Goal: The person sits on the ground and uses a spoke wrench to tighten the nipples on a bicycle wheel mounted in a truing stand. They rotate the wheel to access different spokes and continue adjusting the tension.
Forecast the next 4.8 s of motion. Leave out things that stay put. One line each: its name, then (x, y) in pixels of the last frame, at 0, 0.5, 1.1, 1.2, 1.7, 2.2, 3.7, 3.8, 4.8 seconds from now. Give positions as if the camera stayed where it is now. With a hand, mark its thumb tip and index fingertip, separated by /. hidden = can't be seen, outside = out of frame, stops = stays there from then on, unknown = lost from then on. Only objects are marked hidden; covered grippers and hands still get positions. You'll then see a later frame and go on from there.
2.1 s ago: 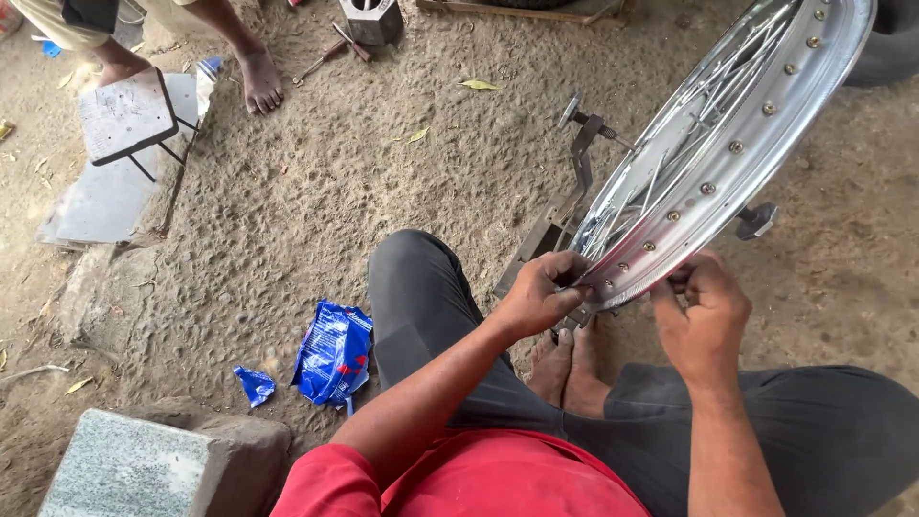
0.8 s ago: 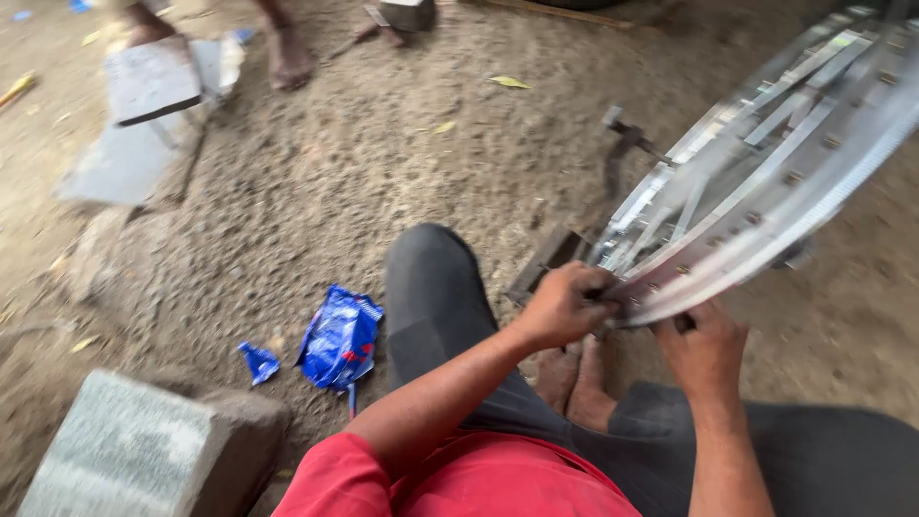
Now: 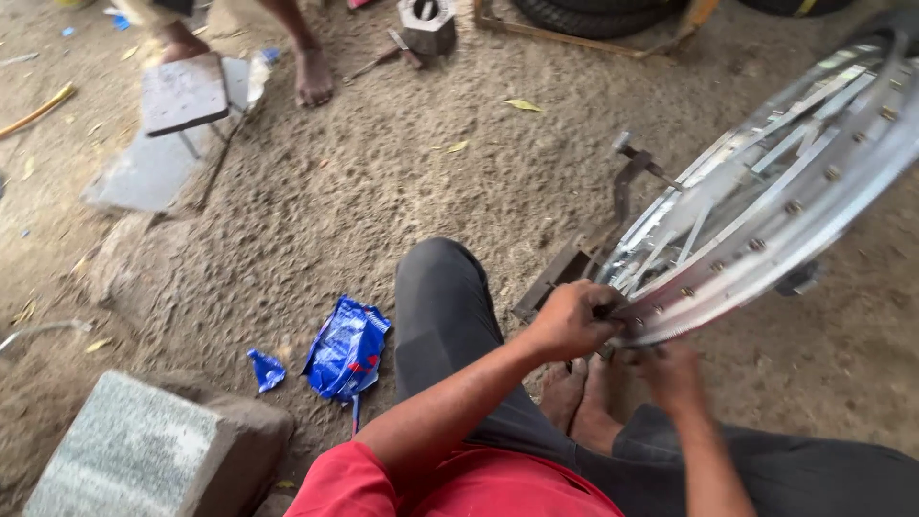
chrome spoked wheel: (761, 201) (744, 228) (707, 240) (696, 240) (763, 245) (645, 267) (628, 273) (625, 273) (731, 229)
small metal spoke wrench: (684, 349) (680, 352) (647, 351) (642, 351) (684, 319) (675, 327) (629, 350) (630, 350) hidden
left hand: (618, 329)/(624, 309) (621, 342)/(625, 317) (604, 349)/(611, 330) (602, 344)/(604, 332) (761, 213)/(724, 225) (565, 328)/(573, 324) (556, 333)/(560, 328) (556, 334)/(560, 329) (558, 310)/(560, 294)
right hand: (636, 336)/(631, 334) (669, 346)/(677, 322) (635, 358)/(644, 350) (642, 345)/(655, 361) (686, 325)/(684, 346) (666, 325)/(672, 331) (616, 355)/(624, 357) (616, 355)/(625, 352) (628, 349)/(629, 334)

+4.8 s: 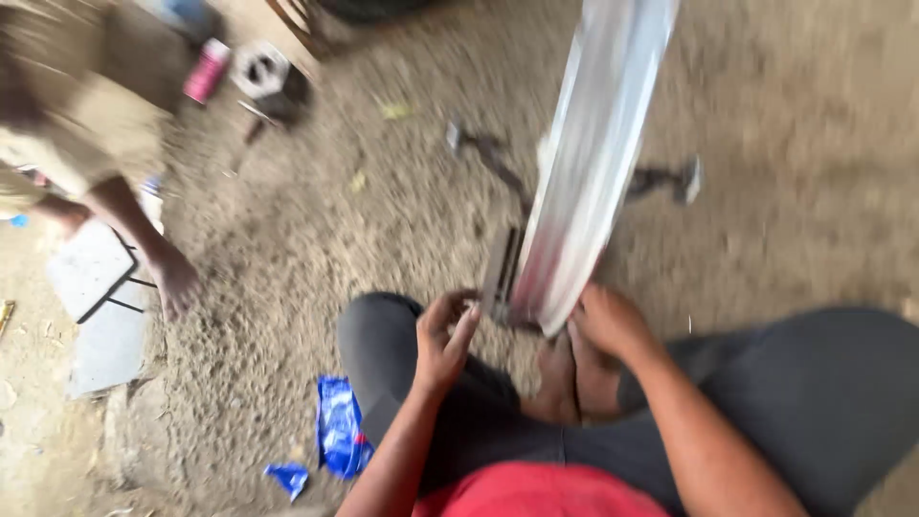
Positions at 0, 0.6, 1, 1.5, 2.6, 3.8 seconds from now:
chrome spoked wheel: (592, 158) (599, 160) (601, 162) (596, 140) (610, 136) (595, 129)
left hand: (473, 309)/(470, 292) outside/(168, 346) (469, 342)/(474, 319) (494, 301)/(500, 291) (528, 315)/(526, 294) (541, 303)/(521, 280)

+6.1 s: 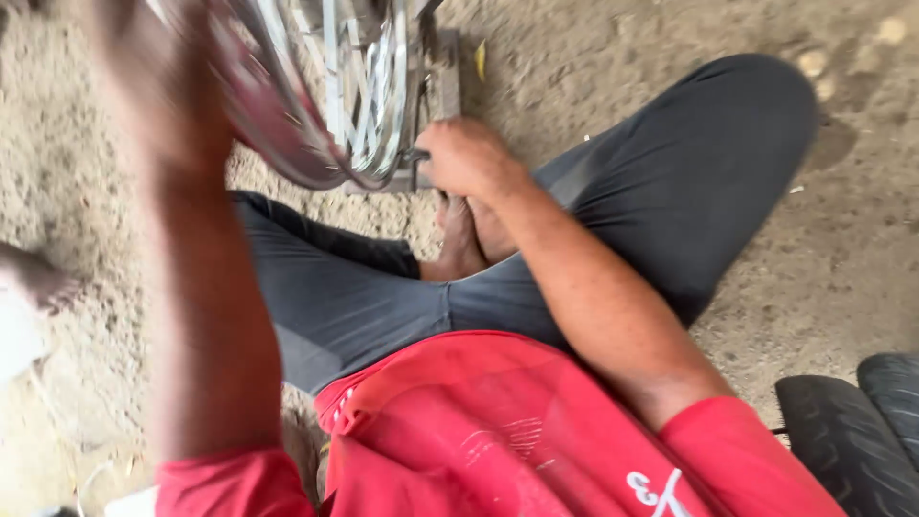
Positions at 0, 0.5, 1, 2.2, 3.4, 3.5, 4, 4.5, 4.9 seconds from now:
chrome spoked wheel: hidden (316, 100) (333, 107) (299, 117) (282, 74) (275, 68) outside outside outside
small metal spoke wrench: (416, 154) (419, 163) (422, 163) (423, 169) (378, 160) (377, 159) (372, 155) (363, 147) (387, 128)
right hand: (421, 174)/(423, 165) (425, 178)/(430, 177) (421, 183)/(423, 165) (422, 185)/(424, 162) (405, 163)/(389, 154) (401, 170)/(384, 152) (366, 155)/(348, 143) (353, 160)/(327, 114) (372, 133)/(359, 124)

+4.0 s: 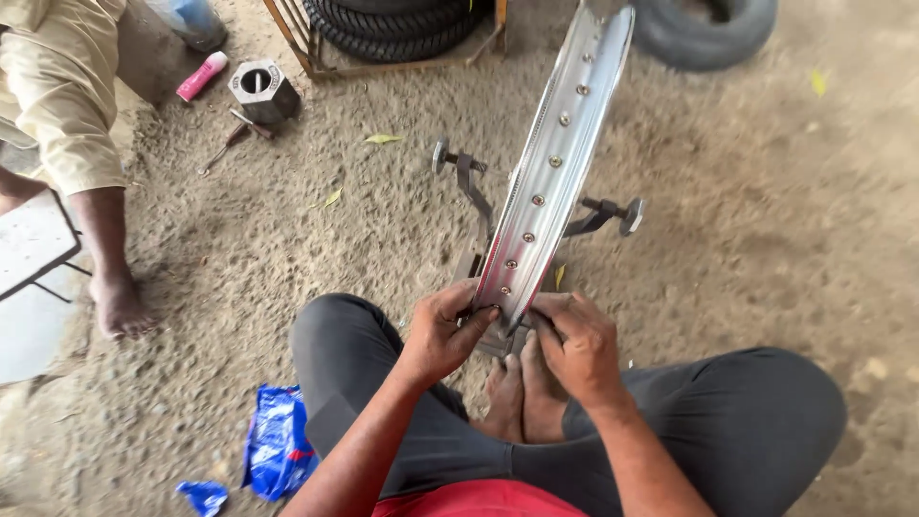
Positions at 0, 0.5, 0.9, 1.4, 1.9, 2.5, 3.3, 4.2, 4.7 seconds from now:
small metal spoke wrench: (530, 315) (560, 310) (568, 304) (555, 309) (555, 300) (556, 300) (540, 310) (563, 299) (558, 304)
right hand: (534, 314)/(532, 302) (544, 314)/(551, 284) (554, 303)/(551, 295) (539, 307)/(542, 297) (534, 300)/(542, 291) (542, 304)/(549, 296) (519, 306)/(513, 300) (541, 297)/(541, 290) (535, 304)/(533, 295)

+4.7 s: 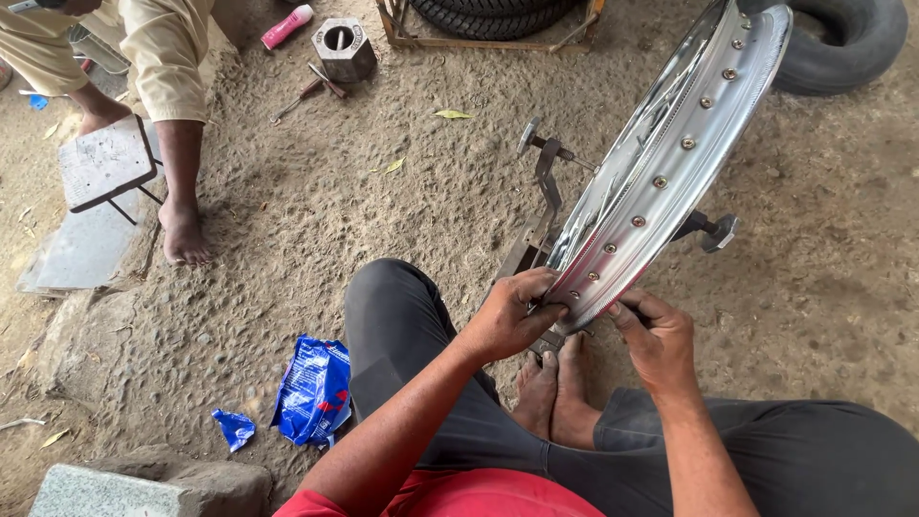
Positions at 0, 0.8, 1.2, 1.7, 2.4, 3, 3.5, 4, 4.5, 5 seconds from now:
chrome spoked wheel: (663, 165) (666, 159) (661, 177) (655, 179) (659, 177) (655, 180) (659, 176) (647, 192) (570, 225) (566, 231)
small metal spoke wrench: (633, 313) (632, 319) (623, 316) (638, 312) hidden hidden (616, 316) (619, 314) (605, 306) (600, 327)
left hand: (562, 314)/(569, 299) (561, 314)/(561, 287) (554, 321)/(563, 289) (552, 321)/(554, 295) (554, 317)/(552, 297) (556, 317)/(559, 300) (554, 317)/(554, 294) (553, 320)/(553, 303) (549, 332)/(551, 319) (547, 329)/(547, 320)
right hand: (609, 309)/(606, 300) (616, 314)/(619, 302) (608, 313)/(609, 304) (616, 306)/(621, 299) (596, 308)/(603, 290) (572, 321)/(570, 340) (595, 310)/(602, 289) (592, 311)/(611, 296) (598, 311)/(613, 307) (594, 329)/(602, 329)

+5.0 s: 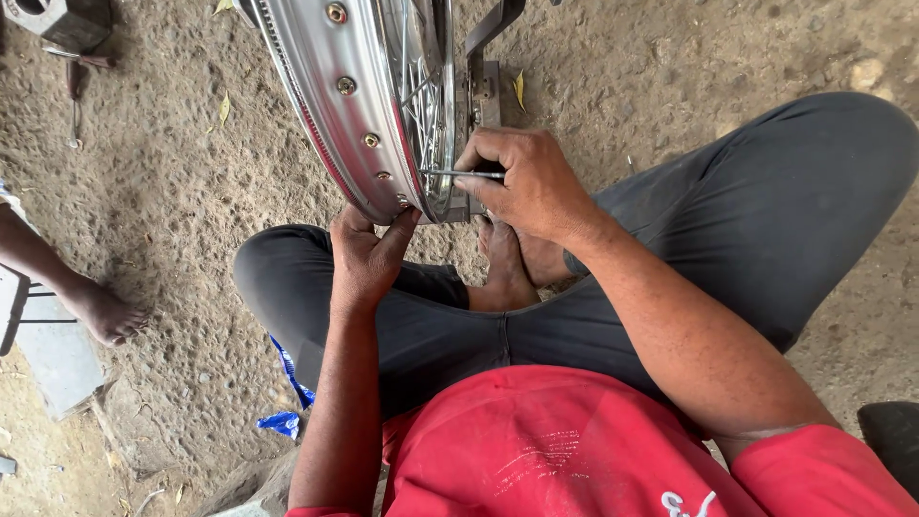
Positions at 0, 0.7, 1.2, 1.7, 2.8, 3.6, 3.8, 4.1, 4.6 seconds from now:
chrome spoked wheel: (359, 86) (363, 93) (347, 87) (348, 90) (346, 105) (383, 63) (404, 57) (413, 58) (392, 52)
small metal spoke wrench: (465, 174) (451, 192) (456, 180) (444, 188) (467, 170) (467, 177) (474, 174) (475, 187) hidden
left hand: (415, 211)/(410, 201) (418, 212)/(416, 199) (416, 211)/(418, 186) (419, 211)/(420, 188) (411, 217)/(411, 203) (419, 208)/(406, 188) (412, 209)/(404, 191) (418, 205)/(404, 197) (409, 202)/(399, 179)
right hand: (460, 181)/(468, 175) (454, 187)/(463, 182) (466, 187)/(480, 177) (452, 192)/(460, 186) (464, 174)/(485, 161) (448, 184)/(452, 168) (459, 184)/(463, 169) (445, 199)/(452, 177) (430, 189)/(435, 180)

